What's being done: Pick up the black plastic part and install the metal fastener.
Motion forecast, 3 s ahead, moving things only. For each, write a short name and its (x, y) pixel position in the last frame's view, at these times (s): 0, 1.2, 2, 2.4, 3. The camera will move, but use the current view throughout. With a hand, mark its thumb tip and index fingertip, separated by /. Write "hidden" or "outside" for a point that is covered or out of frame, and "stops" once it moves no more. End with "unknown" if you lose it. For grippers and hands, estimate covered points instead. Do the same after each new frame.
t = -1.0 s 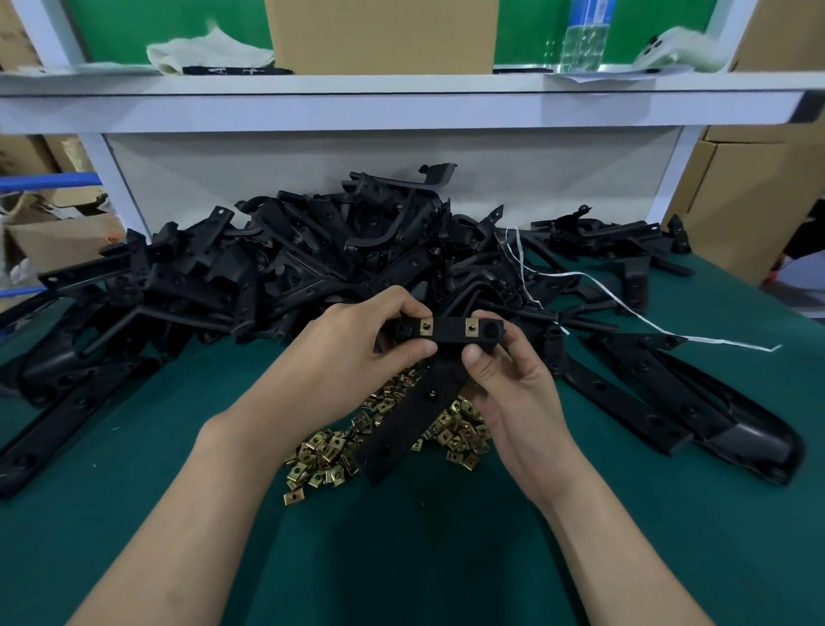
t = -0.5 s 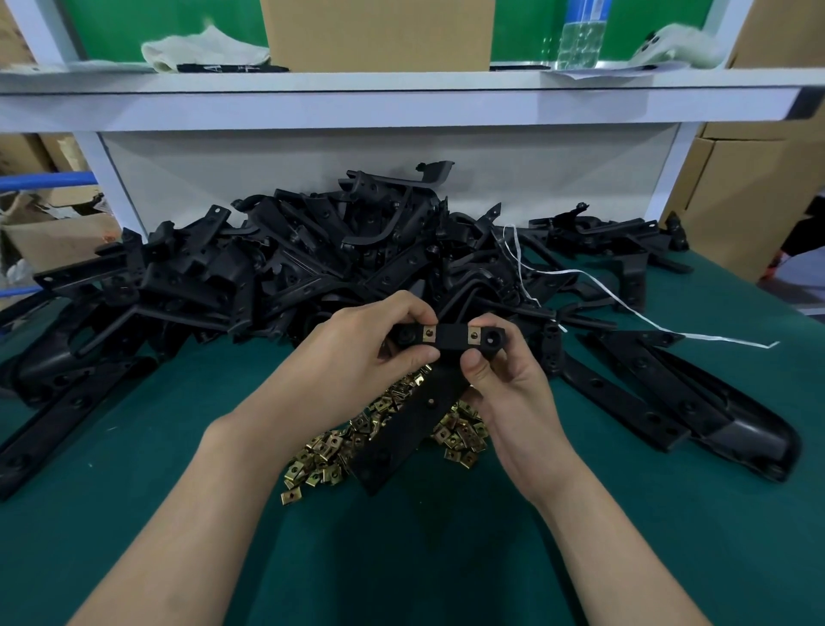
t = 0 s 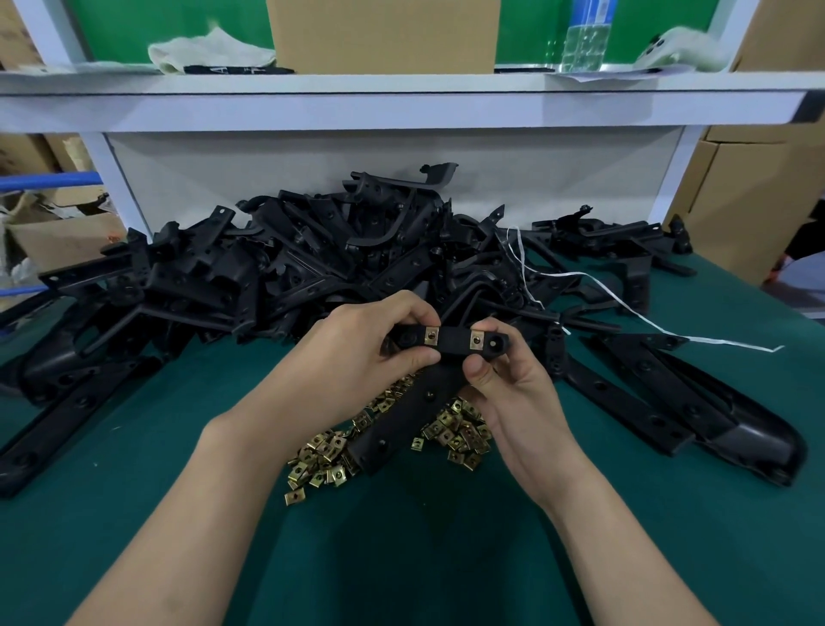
black plastic bracket with two brass clips: (420, 392) (488, 340) (484, 414) (478, 418) (481, 424)
left hand: (438, 353)/(435, 326) (464, 395)/(475, 325) (425, 364)/(430, 309) (416, 359)/(435, 324) (411, 362)/(431, 333)
right hand: (463, 358)/(464, 333) (509, 337)/(470, 316) (482, 357)/(486, 331) (471, 359)/(470, 330) (470, 360)/(468, 335)

